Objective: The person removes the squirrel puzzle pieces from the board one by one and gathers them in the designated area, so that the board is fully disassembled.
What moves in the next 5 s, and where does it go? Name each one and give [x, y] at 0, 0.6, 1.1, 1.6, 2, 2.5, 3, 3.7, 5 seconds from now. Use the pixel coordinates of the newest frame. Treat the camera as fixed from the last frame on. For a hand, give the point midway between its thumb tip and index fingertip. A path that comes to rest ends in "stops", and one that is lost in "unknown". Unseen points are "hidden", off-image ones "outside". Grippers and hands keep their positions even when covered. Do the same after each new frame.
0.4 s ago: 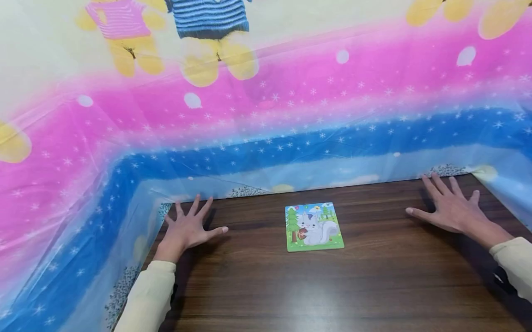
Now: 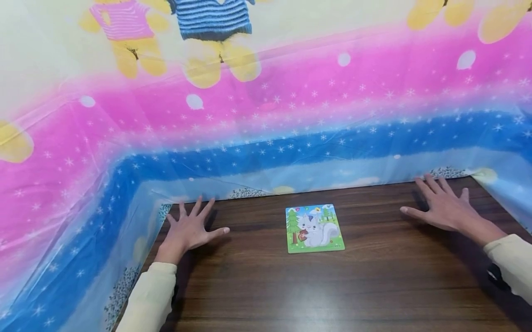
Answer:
left hand: [219, 210] [254, 211] [280, 221] [286, 225] [287, 225] unknown
right hand: [397, 190] [365, 198] [342, 202] [326, 209] [318, 214] stops

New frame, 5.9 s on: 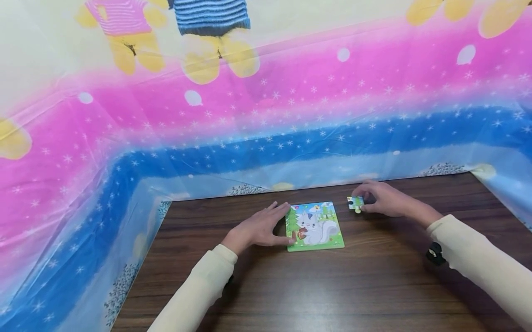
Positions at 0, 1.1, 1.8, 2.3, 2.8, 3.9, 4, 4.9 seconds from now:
green tree and sun corner puzzle piece: [356, 204] [387, 207] stops
right hand: [346, 201] [376, 203] [329, 200] [304, 213] [301, 215] [300, 210] stops

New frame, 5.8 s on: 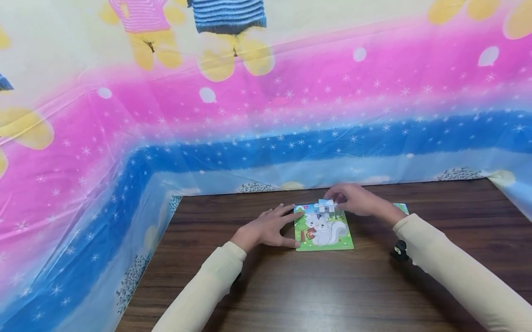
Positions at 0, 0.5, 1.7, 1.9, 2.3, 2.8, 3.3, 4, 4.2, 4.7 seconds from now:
blue sky edge puzzle piece: [326, 206] [368, 203] [377, 209] stops
right hand: [322, 202] [361, 200] [364, 200] [351, 197] [317, 205] [299, 213] stops

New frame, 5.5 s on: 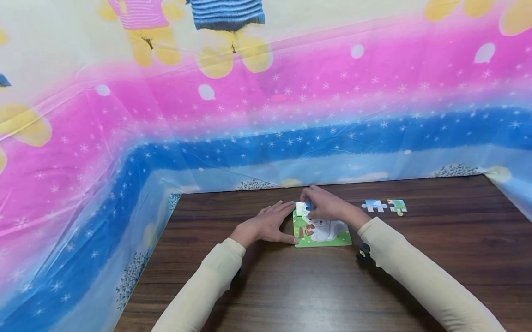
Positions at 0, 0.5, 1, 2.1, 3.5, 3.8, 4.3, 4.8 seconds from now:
green pine tree corner puzzle piece: [303, 209] [304, 209] [330, 203] [353, 206] hidden hidden hidden hidden
right hand: [298, 207] [298, 207] [322, 201] [344, 198] [325, 219] stops

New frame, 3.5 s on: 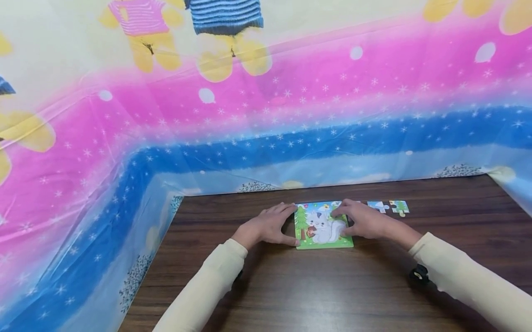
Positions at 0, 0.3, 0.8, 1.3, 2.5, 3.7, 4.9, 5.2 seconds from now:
white and green squirrel tail puzzle piece: [338, 224] [338, 225] [339, 224] [339, 224] [337, 222] [394, 223] [403, 226] [404, 225]
left hand: [292, 221] [296, 221] [307, 227] stops
right hand: [327, 221] [326, 221] [326, 222] [326, 221] [327, 220] [385, 219] [382, 217] [356, 218]

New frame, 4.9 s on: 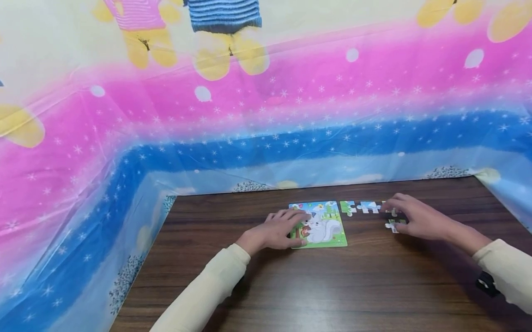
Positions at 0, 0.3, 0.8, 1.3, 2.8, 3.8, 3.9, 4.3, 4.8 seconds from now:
white squirrel body puzzle piece: [317, 225] [317, 225] [317, 225] [316, 224] [317, 223] [334, 228] [343, 228] [373, 227] [374, 226]
right hand: [375, 217] [350, 218] [316, 221] [306, 220] [309, 218] [325, 222] [333, 221] [361, 220] [363, 220]

